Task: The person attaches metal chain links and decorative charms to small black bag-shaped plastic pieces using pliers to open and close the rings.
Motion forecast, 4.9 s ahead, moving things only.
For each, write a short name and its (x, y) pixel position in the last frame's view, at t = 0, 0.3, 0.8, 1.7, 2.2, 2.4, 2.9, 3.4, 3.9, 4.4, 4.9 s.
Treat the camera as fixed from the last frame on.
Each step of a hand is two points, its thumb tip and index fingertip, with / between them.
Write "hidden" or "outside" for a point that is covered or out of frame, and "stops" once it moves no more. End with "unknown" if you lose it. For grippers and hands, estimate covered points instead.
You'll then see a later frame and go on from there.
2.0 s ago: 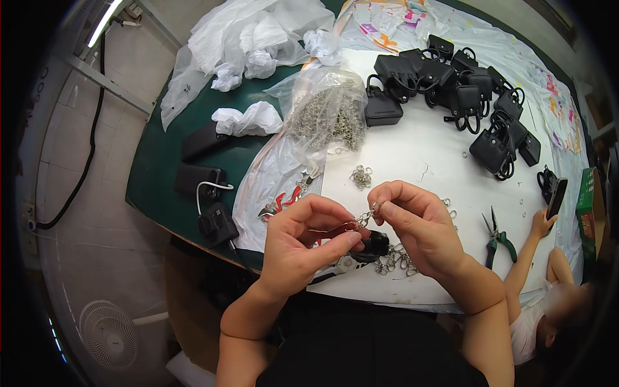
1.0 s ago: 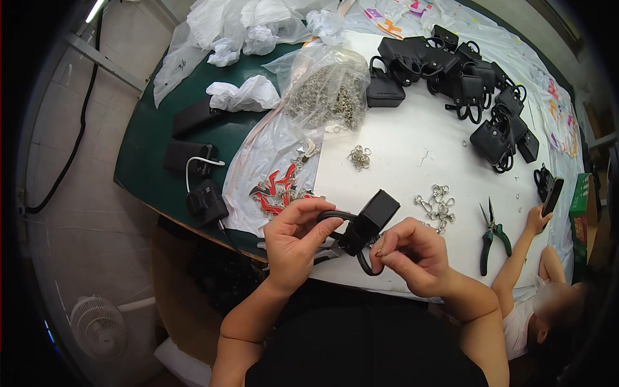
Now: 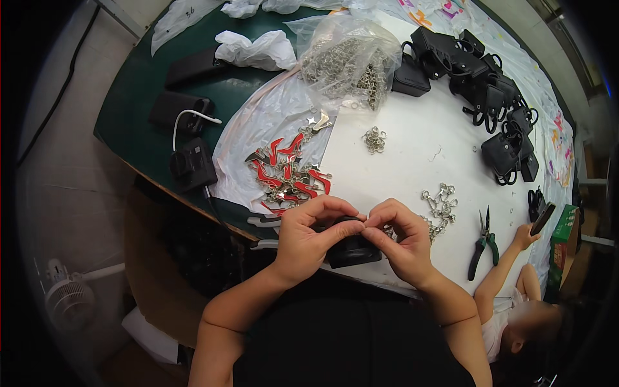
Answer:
small black handbag: (352, 248) (348, 252) (347, 243) (352, 228) (355, 230) (384, 221) (397, 232) (393, 239) (403, 243) (378, 215) (377, 221)
grey and black pliers: (266, 231) (266, 231) (266, 231) (266, 231) (266, 231) (318, 231) (303, 243) (334, 265) (338, 262) (312, 233) (310, 235)
green needle-nose pliers: (485, 240) (485, 240) (485, 240) (485, 240) (485, 240) (485, 240) (485, 240) (485, 240) (485, 240) (485, 240) (477, 251)
left hand: (356, 226)/(355, 212) (354, 243)/(354, 219) (351, 230)/(353, 215) (354, 248)/(364, 237) (357, 262)/(356, 246) (313, 252)/(303, 230) (293, 260)/(273, 243) (297, 279)/(290, 253) (291, 267)/(300, 248) (277, 234)/(299, 204) (290, 239)/(292, 206)
right hand: (364, 232)/(368, 228) (364, 237)/(367, 231) (359, 236)/(363, 220) (372, 247)/(378, 241) (371, 254)/(382, 249) (394, 255)/(409, 248) (405, 265)/(420, 258) (397, 279)/(411, 271) (399, 288)/(411, 277) (465, 255)/(498, 235) (460, 271)/(475, 245)

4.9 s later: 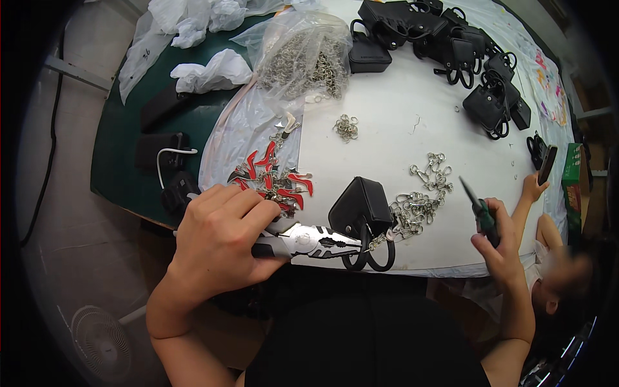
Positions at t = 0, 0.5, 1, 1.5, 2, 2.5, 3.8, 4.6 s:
small black handbag: (361, 212) (359, 227) (353, 224) (351, 229) (352, 224) (382, 207) (382, 254) hidden
metal chain with clasp: (381, 239) hidden hidden hidden hidden hidden (348, 304) hidden
grey and black pliers: (298, 241) (292, 257) (294, 256) (291, 262) (291, 258) (308, 256) (328, 248) (328, 248)
green needle-nose pliers: (483, 216) (435, 261) (434, 262) (440, 260) (440, 255) (458, 241) (489, 207) (489, 207)
left hand: (280, 250)/(269, 218) (274, 261)/(260, 231) (266, 255)/(260, 222) (261, 268)/(251, 235) (258, 264)/(255, 227) (311, 266)/(292, 243) (384, 296)/(368, 179) (206, 320)/(179, 276)
right hand: (471, 240)/(480, 209) (439, 274)/(457, 228) (429, 290)/(444, 243) (435, 279)/(455, 233) (436, 278)/(456, 231) (452, 258)/(475, 213) (388, 245)/(380, 223) (399, 137)/(394, 129)

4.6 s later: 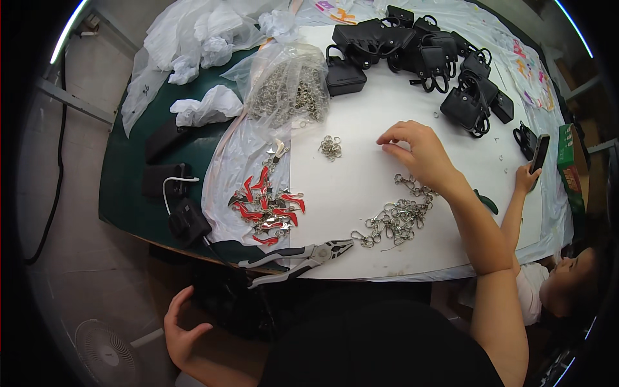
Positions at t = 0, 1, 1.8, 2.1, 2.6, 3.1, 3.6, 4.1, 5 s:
small black handbag: (345, 77) (345, 77) (345, 77) (345, 77) (351, 71) (335, 105) (370, 229) (359, 245) (328, 241)
metal chain with clasp: hidden (388, 188) (364, 201) (361, 209) (430, 176) (419, 188) (409, 226) (395, 228) (369, 231)
small metal jump ring: hidden hidden (366, 215) (364, 221) (420, 169) (416, 189) (407, 225) (394, 228) (369, 233)
left hand: (215, 331)/(190, 290) (376, 193)/(377, 188) (359, 208)/(361, 193) (357, 218)/(361, 201) (367, 85)/(337, 63) (341, 132)/(337, 90) (361, 208)/(364, 177) (355, 248)/(356, 193) (326, 259)/(308, 200)
right hand: (386, 150)/(381, 144) (347, 149)/(341, 142) (372, 221)/(369, 214) (370, 226)/(369, 218) (420, 176)/(424, 174) (423, 178)/(425, 175) (412, 229)/(415, 221) (390, 243)/(391, 234) (374, 235)/(369, 221)

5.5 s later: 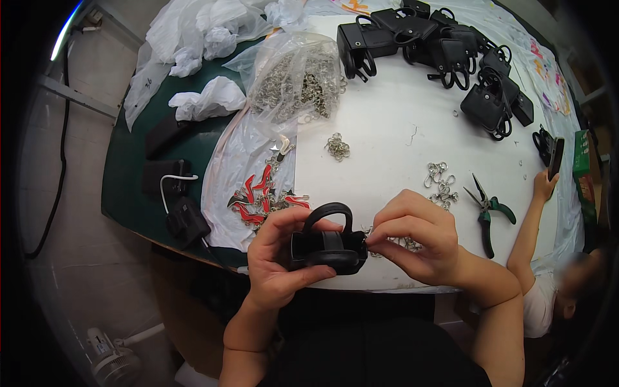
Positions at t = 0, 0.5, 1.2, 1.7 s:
grey and black pliers: (243, 270) (314, 268) (309, 264) (315, 262)
small black handbag: (328, 249) (348, 236) (343, 249) (365, 248)
metal chain with clasp: (368, 242) hidden hidden (391, 246)
small metal jump ring: (366, 243) (377, 241) (377, 255) (382, 258)
left hand: (335, 275)/(308, 211) (313, 283)/(300, 256) (278, 283)/(260, 270) (279, 279)/(264, 266)
right hand: (371, 244)/(372, 237) (379, 242)/(386, 234) (377, 256)/(391, 249) (399, 264)/(410, 233)

